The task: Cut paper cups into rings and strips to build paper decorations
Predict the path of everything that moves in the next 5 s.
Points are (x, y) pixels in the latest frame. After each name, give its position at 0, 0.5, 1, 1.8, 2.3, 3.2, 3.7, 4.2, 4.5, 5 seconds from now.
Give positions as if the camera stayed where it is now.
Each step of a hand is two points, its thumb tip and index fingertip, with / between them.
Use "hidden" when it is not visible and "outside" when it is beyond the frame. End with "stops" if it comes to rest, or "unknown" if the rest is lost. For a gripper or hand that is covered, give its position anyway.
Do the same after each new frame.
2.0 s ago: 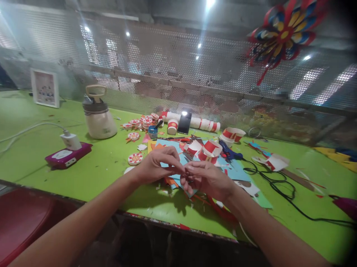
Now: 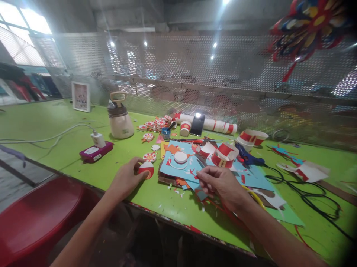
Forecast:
red and white paper disc with gold emblem: (146, 171) (154, 167) (180, 174) (210, 177) (214, 174) (215, 169) (218, 160) (221, 151) (227, 157) (214, 154)
blue hot glue gun: (248, 156) (248, 156) (248, 156) (248, 156) (248, 156) (248, 156) (248, 156) (248, 156) (248, 154) (255, 149)
tiny red paper strip: (196, 177) (195, 179) (196, 172) (210, 167) (212, 164) (213, 163) (215, 153) (216, 143) (215, 145) (213, 148)
left hand: (149, 171)/(145, 164) (153, 167)/(148, 166) (180, 170)/(176, 170) (209, 174)/(202, 173) (214, 168)/(206, 168) (218, 166)/(210, 170) unknown
right hand: (196, 172)/(201, 182) (196, 174)/(199, 182) (198, 171)/(201, 180) (210, 163)/(212, 170) (212, 162)/(215, 168) (215, 157)/(216, 167) (270, 148)/(265, 155) (272, 156)/(271, 153) (249, 158)/(249, 153) (255, 154)/(256, 149)

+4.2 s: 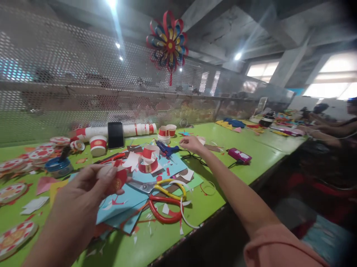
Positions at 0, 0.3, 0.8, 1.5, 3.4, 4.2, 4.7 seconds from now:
red and white paper disc with gold emblem: (113, 178) (125, 181) (116, 184) (118, 186) (113, 182) stops
blue hot glue gun: (166, 149) (165, 149) (167, 143) (156, 151) hidden (149, 167) (150, 168)
tiny red paper strip: (117, 163) (118, 165) (119, 169) (122, 172) (119, 169) (123, 171) hidden
left hand: (124, 171)/(120, 177) (130, 170)/(127, 175) (121, 169)/(119, 174) (125, 173)/(121, 178) stops
right hand: (179, 144)/(178, 141) (168, 151)/(167, 147) (171, 146)/(170, 141) (157, 160)/(157, 164) unknown

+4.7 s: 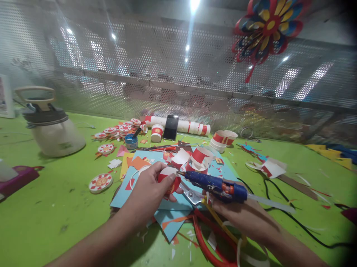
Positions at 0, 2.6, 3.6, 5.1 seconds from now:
red and white paper disc with gold emblem: (170, 180) (180, 195) (187, 206) (187, 206)
blue hot glue gun: (218, 186) (230, 167) (219, 172) hidden
left hand: (181, 174)/(175, 177) (190, 191)/(186, 185) (198, 199)/(194, 199) (202, 200)/(194, 200)
right hand: (211, 199)/(208, 199) (212, 195)/(206, 184) (200, 189)/(200, 183) unknown

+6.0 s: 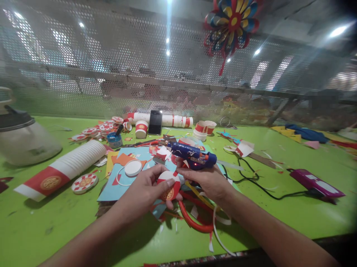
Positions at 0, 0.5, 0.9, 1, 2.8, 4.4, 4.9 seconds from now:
red and white paper disc with gold emblem: (169, 186) (169, 186) (166, 183) (166, 183) (162, 179) (136, 186) (145, 187)
blue hot glue gun: (193, 156) (193, 156) (214, 140) (215, 137) hidden (210, 154) (209, 156)
left hand: (179, 179)/(175, 182) (179, 179)/(176, 181) (176, 175)/(169, 180) (176, 175)/(169, 179) (166, 182)/(163, 172) (145, 185)/(143, 171) (150, 186)/(150, 173)
right hand: (178, 170)/(176, 164) (179, 169)/(177, 166) (198, 147)/(197, 149) (202, 144)/(201, 147) unknown

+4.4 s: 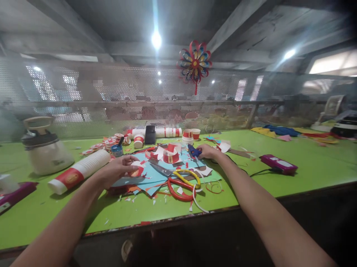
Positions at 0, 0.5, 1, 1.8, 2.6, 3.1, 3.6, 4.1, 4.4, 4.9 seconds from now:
red and white paper disc with gold emblem: (136, 170) (142, 172) (138, 170) hidden (143, 173) (142, 167) stops
short stack of nested paper cups: (81, 171) (81, 171) (81, 171) (78, 174) (154, 121) (167, 136) stops
left hand: (141, 167)/(140, 161) (145, 169)/(146, 163) (143, 169)/(142, 164) (143, 172)/(146, 160) (145, 171)/(148, 165) (146, 163)/(144, 162) (144, 160)/(142, 159) (144, 162)/(142, 159) (144, 164)/(143, 158) (142, 163)/(141, 156)
right hand: (196, 155)/(195, 153) (196, 155)/(196, 153) (197, 142)/(196, 140) (82, 170)/(77, 167) (157, 121)/(156, 117) (168, 135)/(169, 133) (166, 129)/(165, 126) (191, 141)/(192, 142) (195, 140)/(196, 143) (198, 142)/(199, 143)

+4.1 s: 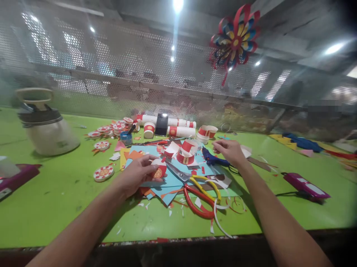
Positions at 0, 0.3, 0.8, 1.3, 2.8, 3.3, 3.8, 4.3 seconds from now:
red and white paper disc with gold emblem: (158, 170) (158, 168) (155, 167) (156, 167) (165, 174) (166, 177) (164, 177) (158, 167)
left hand: (163, 167)/(159, 161) (162, 169)/(159, 158) (158, 167)/(156, 155) (158, 165)/(156, 156) (166, 171)/(165, 166) (167, 174)/(165, 168) (165, 173)/(162, 168) (157, 164)/(157, 160)
right hand: (213, 144)/(212, 145) (218, 144)/(218, 147) (220, 146)/(219, 147) (218, 149)/(218, 149) (172, 163)/(172, 166) (173, 164)/(177, 169) (181, 156)/(186, 160) (185, 150)/(189, 154)

